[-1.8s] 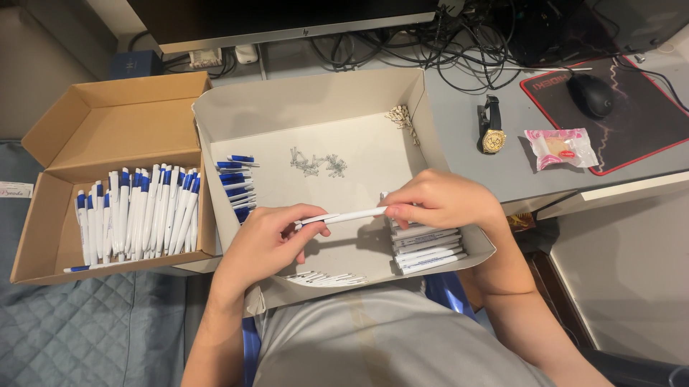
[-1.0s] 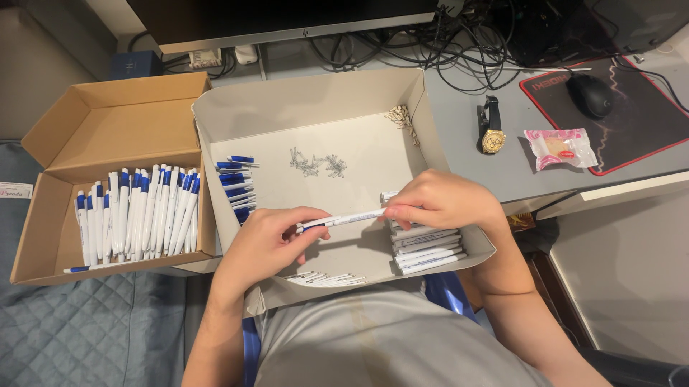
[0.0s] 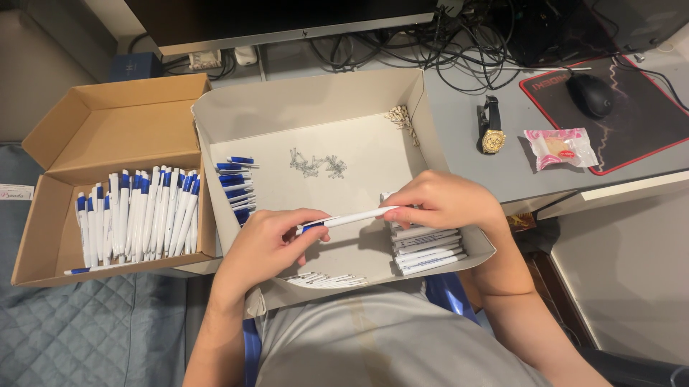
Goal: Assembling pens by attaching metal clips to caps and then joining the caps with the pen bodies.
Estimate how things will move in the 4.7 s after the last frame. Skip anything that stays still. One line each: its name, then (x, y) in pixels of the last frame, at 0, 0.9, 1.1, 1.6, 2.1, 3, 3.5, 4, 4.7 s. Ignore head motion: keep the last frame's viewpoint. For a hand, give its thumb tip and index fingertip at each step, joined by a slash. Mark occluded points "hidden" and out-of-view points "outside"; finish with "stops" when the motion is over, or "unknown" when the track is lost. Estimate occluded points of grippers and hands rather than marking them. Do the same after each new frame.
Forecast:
right hand: (385, 213)/(393, 226) (385, 212)/(387, 221) (387, 214)/(382, 215) (385, 213)/(387, 225) (385, 212)/(408, 230) (388, 209)/(383, 218) (389, 212)/(385, 218) (386, 215)/(386, 224) (388, 212)/(401, 228)

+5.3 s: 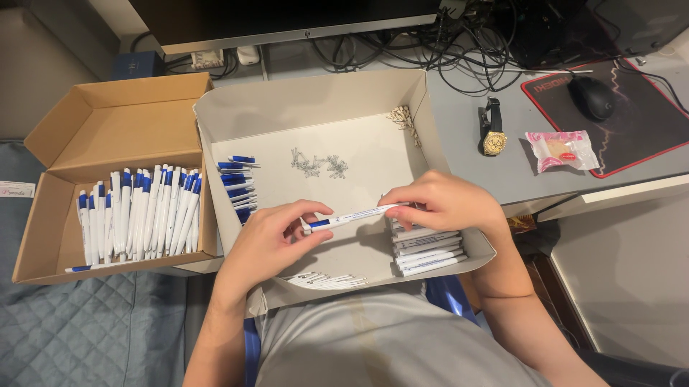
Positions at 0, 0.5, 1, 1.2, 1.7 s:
left hand: (322, 239)/(329, 216) (316, 222)/(328, 214) (319, 229)/(327, 213) stops
right hand: (390, 209)/(386, 220) (389, 210)/(384, 216) (389, 213)/(397, 225) (389, 213)/(403, 228) (388, 215)/(390, 227)

